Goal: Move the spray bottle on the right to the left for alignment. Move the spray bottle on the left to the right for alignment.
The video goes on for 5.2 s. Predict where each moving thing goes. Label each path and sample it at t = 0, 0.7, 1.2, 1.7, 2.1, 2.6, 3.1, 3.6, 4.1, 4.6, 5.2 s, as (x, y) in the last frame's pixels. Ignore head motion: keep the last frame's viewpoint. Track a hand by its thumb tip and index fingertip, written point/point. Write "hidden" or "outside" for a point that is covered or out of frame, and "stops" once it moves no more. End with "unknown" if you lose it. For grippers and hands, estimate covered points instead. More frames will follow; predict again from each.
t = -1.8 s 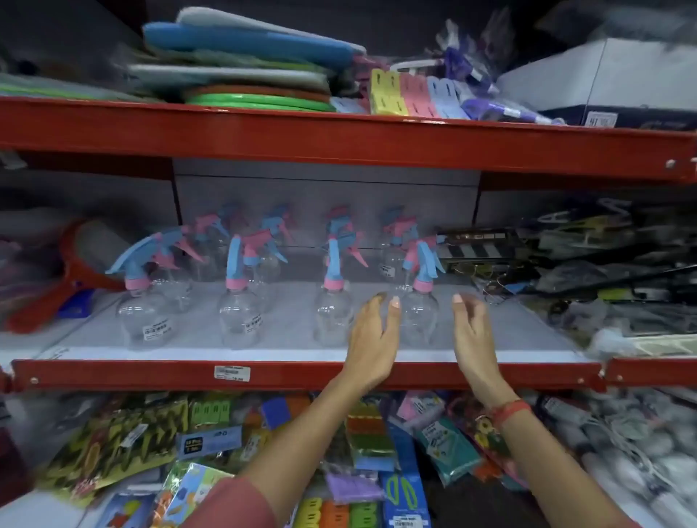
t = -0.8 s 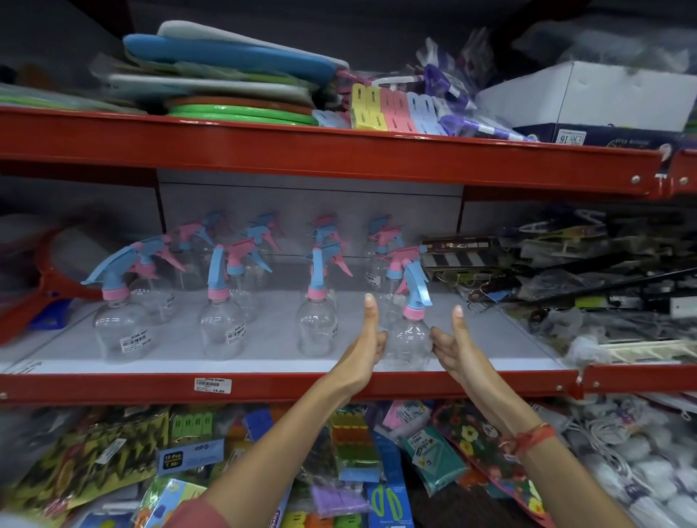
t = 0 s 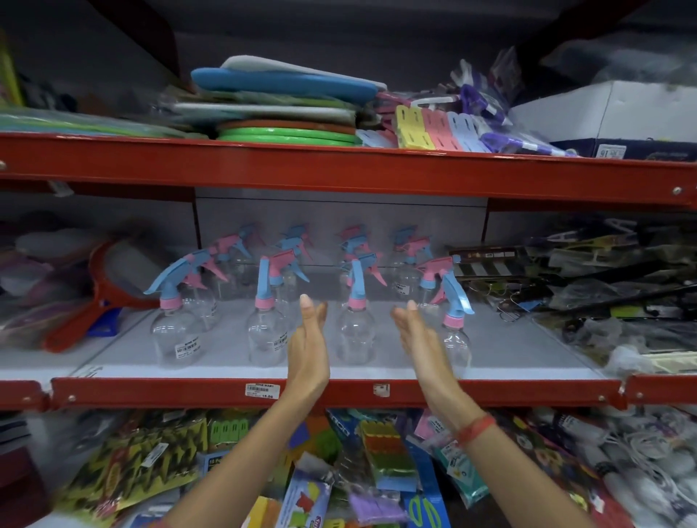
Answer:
clear spray bottle with blue and pink trigger: (356, 314) (359, 324) (361, 328) stops
clear spray bottle with blue and pink trigger: (266, 314) (266, 314) (266, 314) (266, 314) (267, 313) (273, 325) (279, 324) stops
clear spray bottle with blue and pink trigger: (173, 312) (173, 312) (173, 312) (173, 312) (173, 312) (173, 312) (173, 312) (173, 312) (160, 319) (149, 327) (136, 328)
left hand: (305, 298)/(326, 300) (309, 302)/(334, 336) (311, 303)/(348, 342) (202, 314)/(237, 313) (203, 300)/(237, 325) (189, 304)/(242, 343) (180, 310)/(236, 340) (49, 319)/(124, 329) (81, 294)/(150, 326) (65, 302)/(108, 319) (64, 302)/(123, 332)
right hand: (407, 303)/(389, 309) (398, 309)/(382, 333) (400, 313)/(380, 334) (339, 320)/(321, 324) (280, 299)/(281, 310) (279, 310)/(287, 329) (275, 315)/(287, 325) (177, 320)/(188, 321) (157, 297)/(176, 312) (178, 307)/(191, 317) (171, 307)/(158, 336)

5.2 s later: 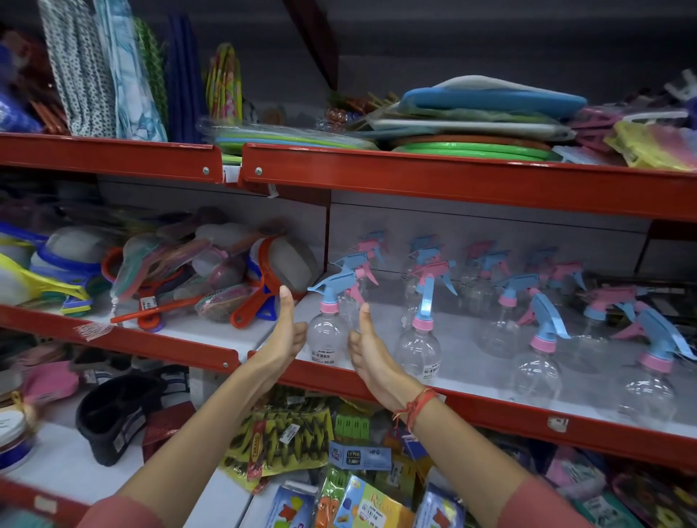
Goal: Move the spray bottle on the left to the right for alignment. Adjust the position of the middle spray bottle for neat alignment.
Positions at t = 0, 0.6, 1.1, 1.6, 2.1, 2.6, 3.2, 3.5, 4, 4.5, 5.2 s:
clear spray bottle with blue and pink trigger: (421, 333) (421, 333) (421, 333) (408, 330) (407, 331) (411, 332) (419, 333) stops
left hand: (286, 289)/(305, 320) (286, 291)/(296, 314) (389, 321)/(409, 339) (405, 316)/(399, 341) (383, 310)/(394, 329) (382, 315)/(390, 333) (416, 333)/(436, 342) (503, 355)/(519, 371) (542, 347)/(521, 366) (517, 325)/(501, 349) (519, 329)/(501, 349)
right hand: (361, 304)/(332, 328) (361, 303)/(329, 336) (494, 323)/(454, 348) (458, 303)/(422, 324) (468, 320)/(435, 337) (469, 322)/(438, 339) (497, 349)/(468, 355) (623, 368)/(584, 388) (588, 323)/(526, 344) (608, 341)/(550, 362) (610, 349)/(554, 369)

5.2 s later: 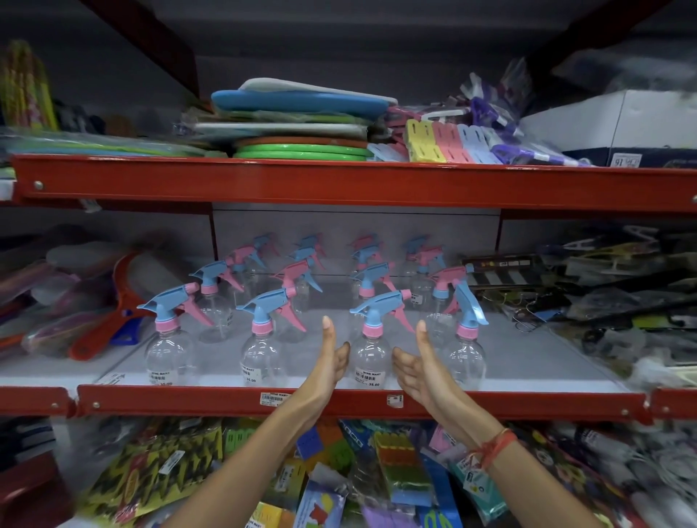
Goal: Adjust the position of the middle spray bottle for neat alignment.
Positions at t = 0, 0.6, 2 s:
left hand: (331, 321)/(347, 340) (382, 353)/(406, 365) (435, 325)/(442, 336)
right hand: (417, 326)/(393, 351) (490, 353)/(468, 375) (527, 333)/(488, 354)

